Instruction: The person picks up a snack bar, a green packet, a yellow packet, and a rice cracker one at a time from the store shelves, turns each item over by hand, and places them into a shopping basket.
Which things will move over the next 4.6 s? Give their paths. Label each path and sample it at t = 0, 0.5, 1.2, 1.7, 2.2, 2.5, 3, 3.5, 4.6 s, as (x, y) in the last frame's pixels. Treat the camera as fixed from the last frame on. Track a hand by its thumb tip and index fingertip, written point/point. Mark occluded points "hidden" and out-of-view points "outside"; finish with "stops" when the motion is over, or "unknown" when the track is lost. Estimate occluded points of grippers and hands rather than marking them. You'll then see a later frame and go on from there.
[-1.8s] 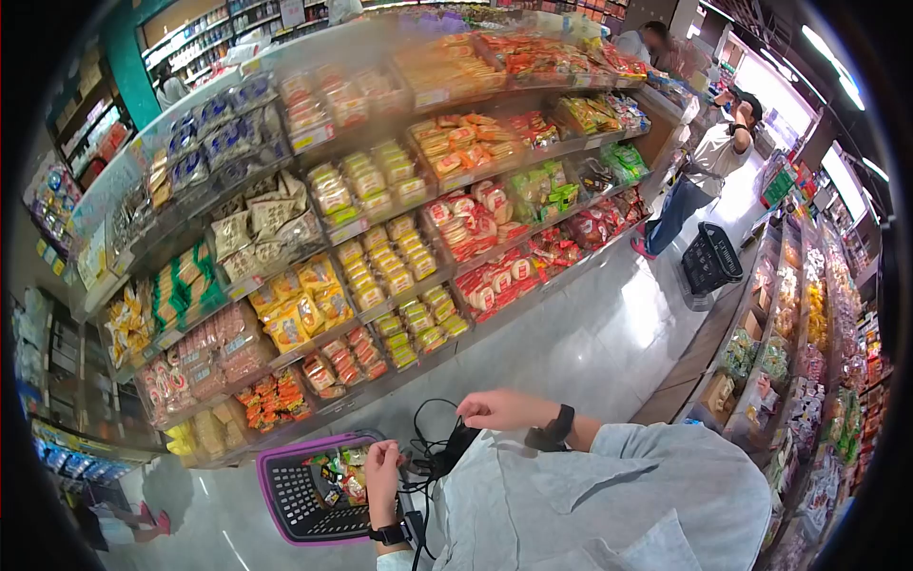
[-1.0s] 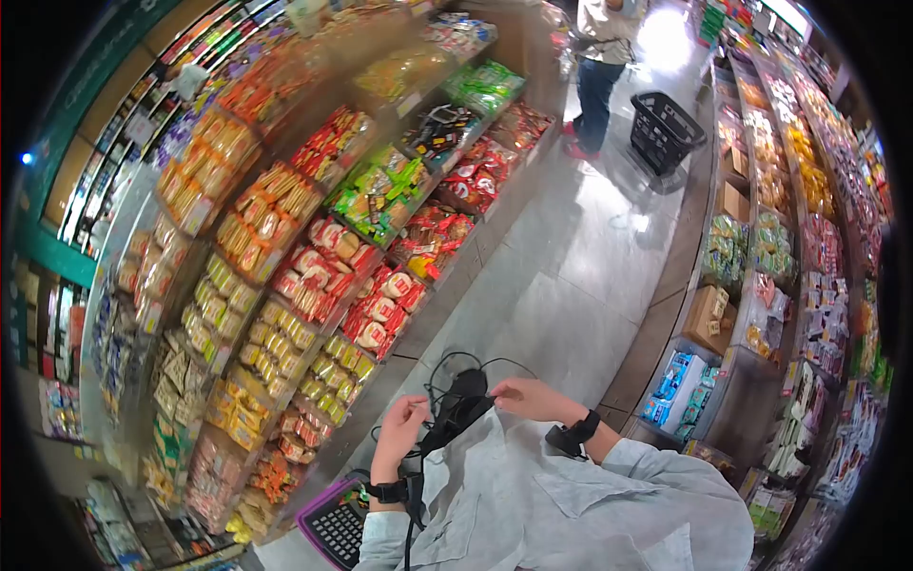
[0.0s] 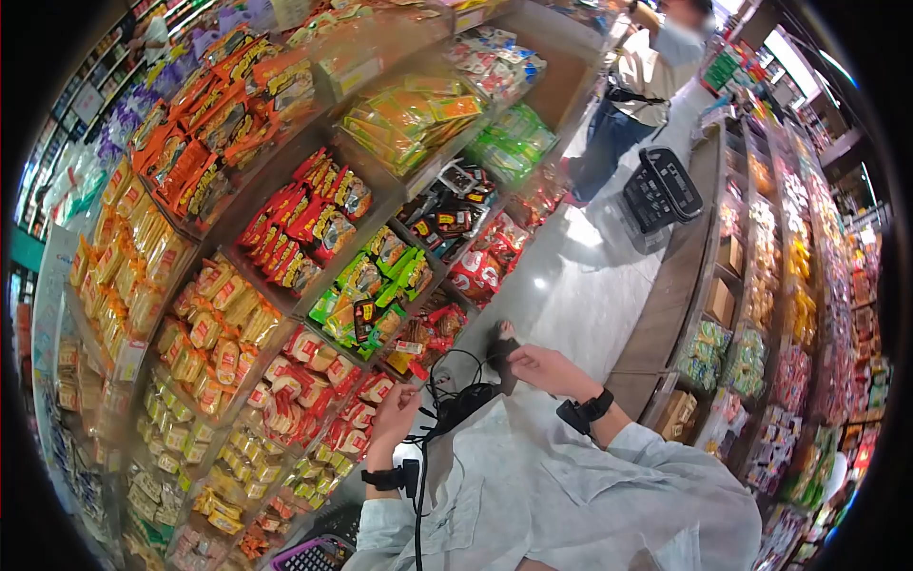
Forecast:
small dark brown snack packet: hidden (480, 205) (481, 197) (518, 305) (551, 395) (577, 403) (612, 415) (612, 466) outside
left hand: (419, 395)/(415, 390) (425, 361)/(417, 357) (470, 263)/(453, 260) (505, 323)/(498, 317) (559, 379)/(544, 372) (572, 382)/(540, 368) (624, 414)/(599, 400) (625, 468)/(592, 453) outside
right hand: (516, 371)/(514, 361) (481, 228)/(478, 220) (491, 222)/(483, 217) (535, 294)/(535, 303) (571, 416)/(568, 404) (591, 409)/(592, 397) (622, 407)/(616, 401) (622, 461)/(593, 449) outside

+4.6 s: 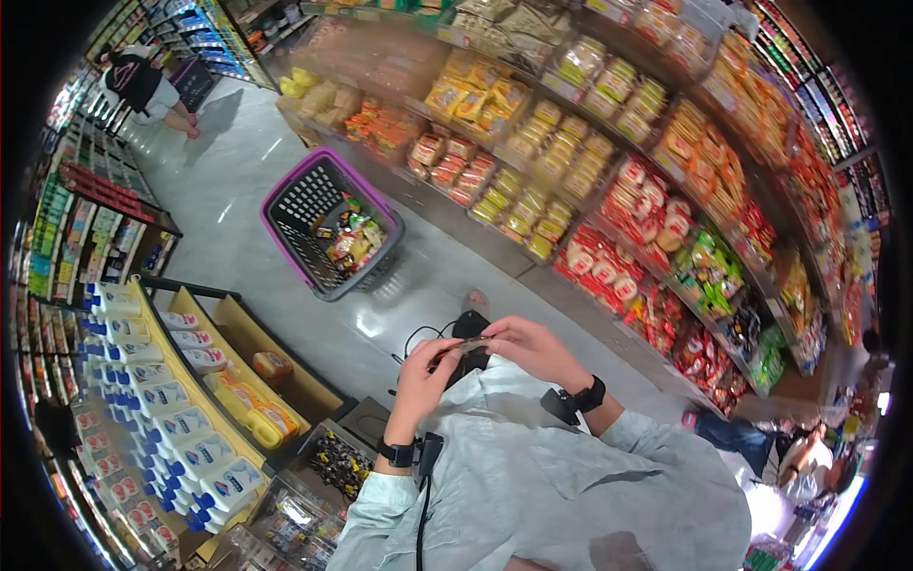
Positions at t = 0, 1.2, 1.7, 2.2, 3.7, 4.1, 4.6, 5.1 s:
left hand: (456, 353)/(458, 343) (294, 175)/(294, 174) (316, 201)/(318, 203) (365, 226)/(366, 228) (601, 272)/(599, 268) (594, 255)/(592, 254) (735, 210)/(735, 193) (741, 196)/(733, 177)
right hand: (493, 346)/(487, 335) (331, 176)/(333, 173) (379, 222)/(385, 221) (423, 303)/(429, 297) (650, 359)/(650, 354) (685, 294)/(683, 290) (748, 226)/(749, 214) (743, 243)/(740, 236)

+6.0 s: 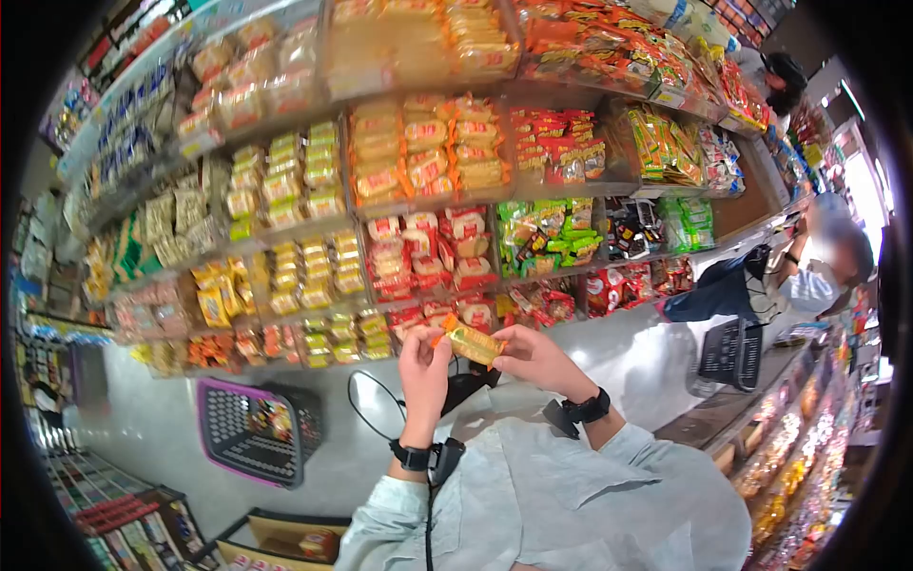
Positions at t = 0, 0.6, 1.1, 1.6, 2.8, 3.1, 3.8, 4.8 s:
orange-yellow rice cracker packet: (472, 343) (512, 381) (507, 450) (476, 464) (324, 492) (292, 475) hidden hidden
left hand: (444, 338)/(442, 334) (501, 402)/(498, 400) (519, 489)/(516, 487) (453, 533)/(453, 531) (279, 547)/(271, 541) (243, 517)/(235, 512) (213, 488)/(210, 482) (239, 509)/(240, 501)
right hand: (497, 362)/(493, 338) (546, 425)/(544, 406) (556, 480)/(549, 467) (493, 519)/(486, 506) (273, 535)/(267, 526) (237, 499)/(233, 491) (224, 480)/(223, 474) (276, 549)/(278, 540)

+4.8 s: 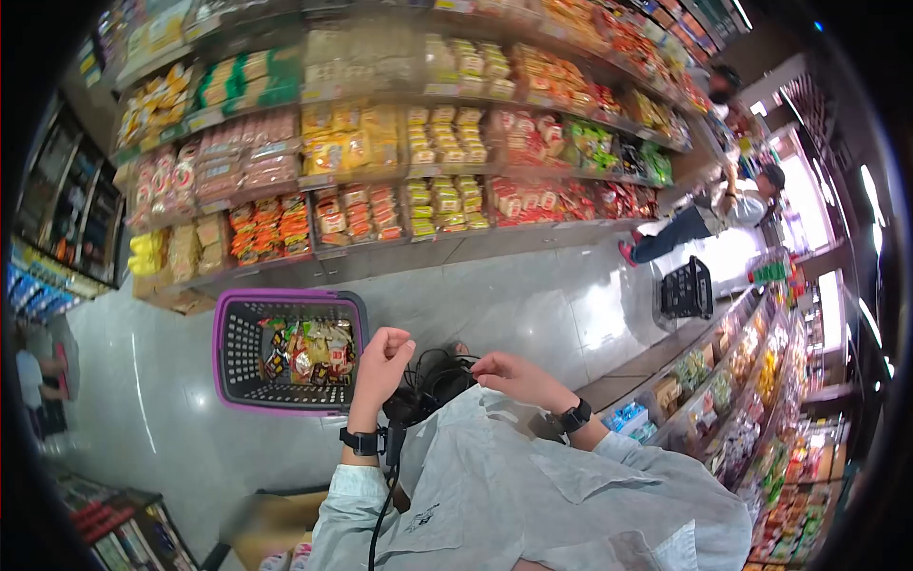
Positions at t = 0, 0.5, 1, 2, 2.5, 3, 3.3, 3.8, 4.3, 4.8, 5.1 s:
orange-yellow rice cracker packet: hidden hidden hidden hidden (557, 94) (557, 94) (566, 93) (615, 182) (627, 240) (654, 259) (656, 274)
left hand: (411, 345)/(406, 338) (535, 359)/(528, 353) (617, 371)/(608, 365) (586, 212)/(581, 212) (579, 110)/(572, 107) (575, 94)/(566, 91) (587, 101)/(578, 95) (625, 178)/(621, 173) (637, 243)/(629, 236) (668, 257)/(662, 256) (669, 274)/(664, 274)
right hand: (481, 380)/(475, 371) (562, 385)/(552, 375) (626, 351)/(619, 346) (613, 215)/(607, 211) (616, 160)/(608, 158) (619, 151)/(612, 150) (622, 156)/(614, 156) (637, 173)/(630, 170) (656, 229)/(647, 223) (674, 249)/(670, 249) (674, 260)/(669, 261)

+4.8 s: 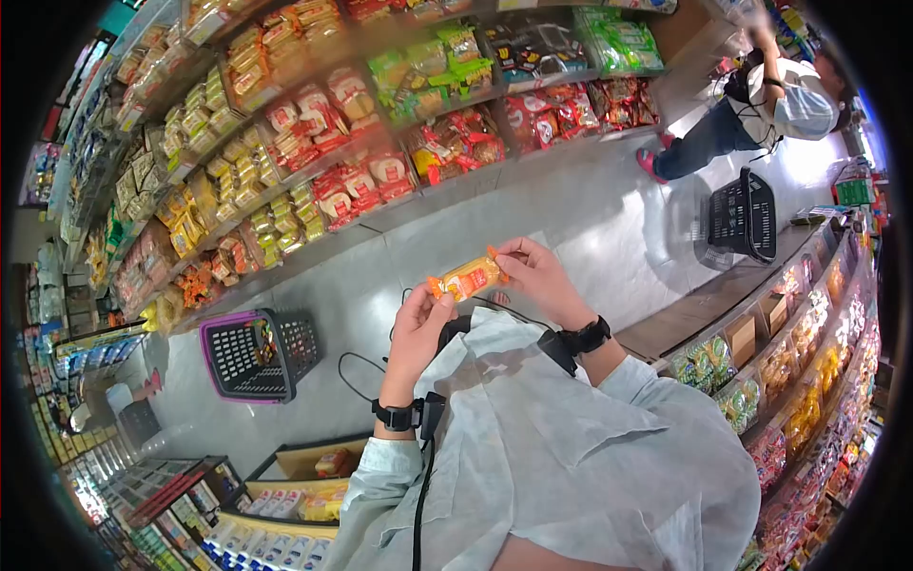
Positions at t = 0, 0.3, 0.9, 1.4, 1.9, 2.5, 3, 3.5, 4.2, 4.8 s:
orange-yellow rice cracker packet: (468, 278) (474, 306) (361, 347) (283, 402) (223, 391) hidden hidden hidden hidden hidden
left hand: (448, 297)/(450, 287) (461, 328)/(459, 321) (329, 381)/(335, 369) (264, 431)/(276, 432) (214, 416)/(221, 411) (181, 383)/(183, 376) (203, 408)/(205, 403) (227, 409)/(230, 402) (361, 435)/(366, 423) (382, 312)/(388, 302)
right hand: (502, 258)/(497, 256) (504, 282)/(497, 283) (366, 337)/(367, 338) (265, 399)/(269, 397) (205, 376)/(212, 375) (170, 351)/(174, 350) (197, 383)/(200, 379) (239, 416)/(243, 408) (394, 418)/(392, 408) (434, 319)/(432, 309)

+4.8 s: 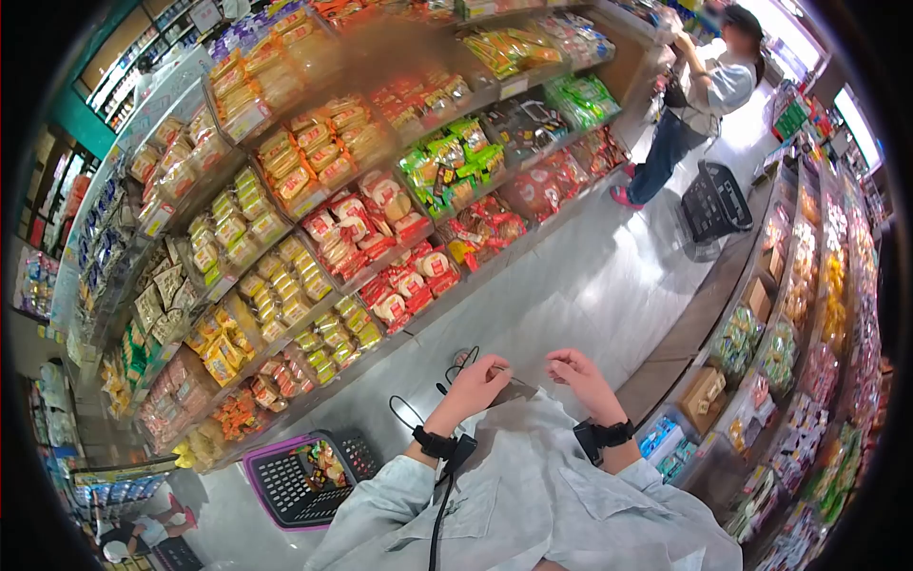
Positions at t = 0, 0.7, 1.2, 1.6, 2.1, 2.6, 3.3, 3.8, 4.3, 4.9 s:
orange-yellow rice cracker packet: (294, 183) (294, 183) (294, 183) (294, 183) (281, 182) (345, 230) (488, 320) (422, 461) (374, 554) (287, 560)
left hand: (509, 374)/(506, 366) (424, 252)/(420, 251) (310, 198)/(295, 200) (303, 191)/(285, 193) (289, 204)/(272, 196) (332, 241)/(339, 236) (465, 327)/(466, 329) (397, 478)/(405, 468) (385, 564)/(386, 563) (299, 568)/(300, 567)
right hand: (556, 363)/(549, 358) (467, 219)/(462, 222) (325, 163)/(320, 159) (310, 184)/(307, 176) (300, 190)/(296, 175) (376, 216)/(354, 210) (500, 291)/(491, 296) (424, 436)/(417, 436) (379, 555)/(373, 551) (290, 557)/(285, 553)

